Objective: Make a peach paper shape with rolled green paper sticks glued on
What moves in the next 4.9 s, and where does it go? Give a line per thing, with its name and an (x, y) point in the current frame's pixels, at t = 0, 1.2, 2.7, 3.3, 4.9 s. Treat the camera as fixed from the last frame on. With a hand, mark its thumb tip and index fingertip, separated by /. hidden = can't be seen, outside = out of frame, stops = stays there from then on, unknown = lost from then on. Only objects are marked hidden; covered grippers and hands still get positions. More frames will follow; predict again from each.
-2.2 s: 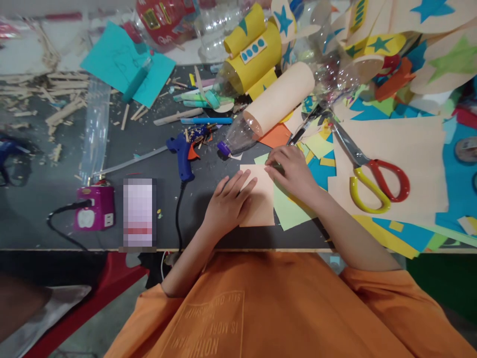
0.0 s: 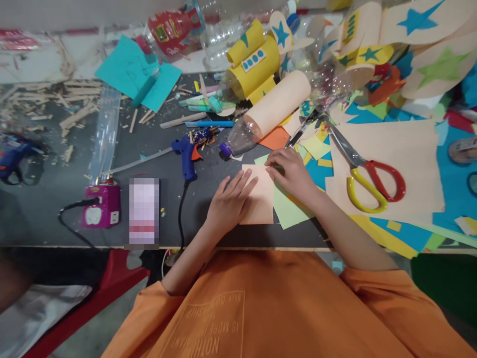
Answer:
black pen: (301, 130) (301, 130) (301, 130) (301, 130) (361, 118)
left hand: (247, 196)/(257, 179) (266, 245)/(268, 224) (273, 247)/(272, 228) (274, 248)/(272, 228) (255, 218)/(265, 209)
right hand: (267, 166)/(266, 171) (261, 173)/(257, 177) (269, 164)/(274, 168) (270, 169)/(271, 166) (345, 124)/(352, 102)

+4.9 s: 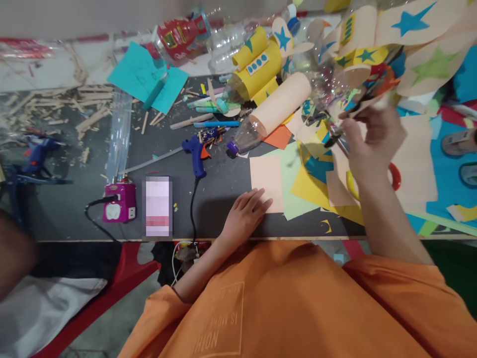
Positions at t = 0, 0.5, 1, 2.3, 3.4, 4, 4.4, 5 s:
black pen: (356, 115) (362, 129) hidden (287, 183) (285, 183) (284, 187) (283, 187) (289, 183)
right hand: (342, 121)/(349, 101) (343, 147)/(338, 145) unknown

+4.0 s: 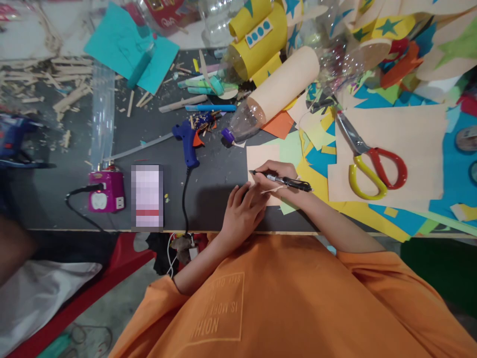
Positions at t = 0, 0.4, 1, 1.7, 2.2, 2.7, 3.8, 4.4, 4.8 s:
black pen: (282, 180) (281, 180) (287, 176) (280, 183) (281, 180) hidden (316, 160) (303, 151) (304, 152)
left hand: (262, 205)/(268, 194) (261, 205)/(268, 194) (262, 205)/(268, 194) (262, 205)/(268, 195) (262, 206)/(269, 194) (262, 206)/(269, 194) (260, 201)/(267, 192) (261, 184)/(266, 182) (262, 182)/(265, 182)

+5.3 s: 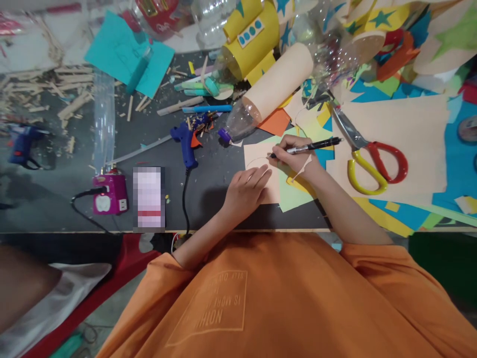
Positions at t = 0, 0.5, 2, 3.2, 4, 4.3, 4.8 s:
black pen: (304, 148) (310, 148) (312, 148) (311, 148) (303, 154) (290, 150) (284, 147)
left hand: (263, 187)/(269, 171) (269, 192)/(270, 172) (268, 192)/(271, 172) (269, 192)/(270, 172) (267, 207)/(269, 194) (262, 203)/(264, 198) (252, 204)/(263, 203)
right hand: (270, 149)/(281, 157) (273, 149)/(286, 157) (280, 150)/(292, 159) (283, 155)/(296, 162) (290, 140)/(281, 135) (298, 144)/(285, 124) (277, 181)/(279, 196)

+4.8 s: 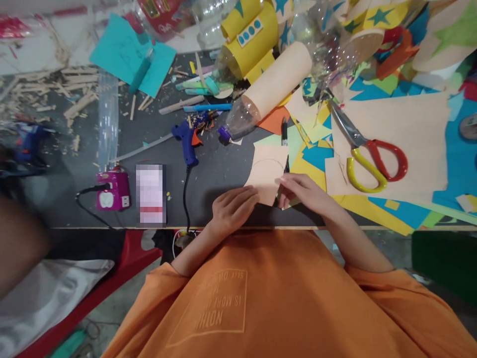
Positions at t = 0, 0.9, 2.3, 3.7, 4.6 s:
small peach paper rectangle: (267, 174) (263, 158) (255, 151) stops
scissors with red and yellow handles: (360, 143) (360, 143) (356, 144) (303, 186) (294, 183)
left hand: (251, 200)/(262, 200) (263, 159)/(245, 126) (258, 167)/(272, 161) (255, 160)/(254, 158) (258, 162)/(258, 161)
right hand: (275, 178)/(278, 193) (276, 144)/(285, 153) (355, 164)/(364, 136) (315, 204)/(298, 198) (304, 197)/(292, 195)

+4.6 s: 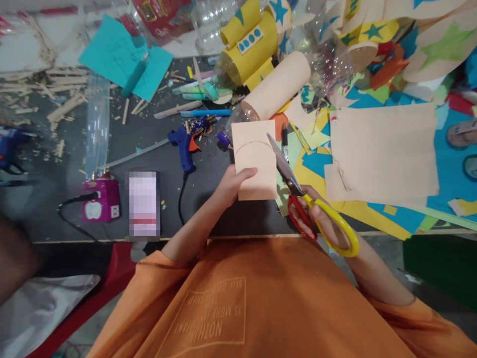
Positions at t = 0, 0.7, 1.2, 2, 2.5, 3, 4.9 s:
small peach paper rectangle: (255, 160) (254, 160) (254, 154) (253, 146) (253, 151) (251, 153) (249, 160)
right hand: (310, 206)/(295, 203) (308, 208)/(292, 199) (310, 211)/(293, 197) (305, 210)/(284, 200) (321, 209)/(285, 200) (316, 210)/(287, 196) (325, 205)/(291, 199)

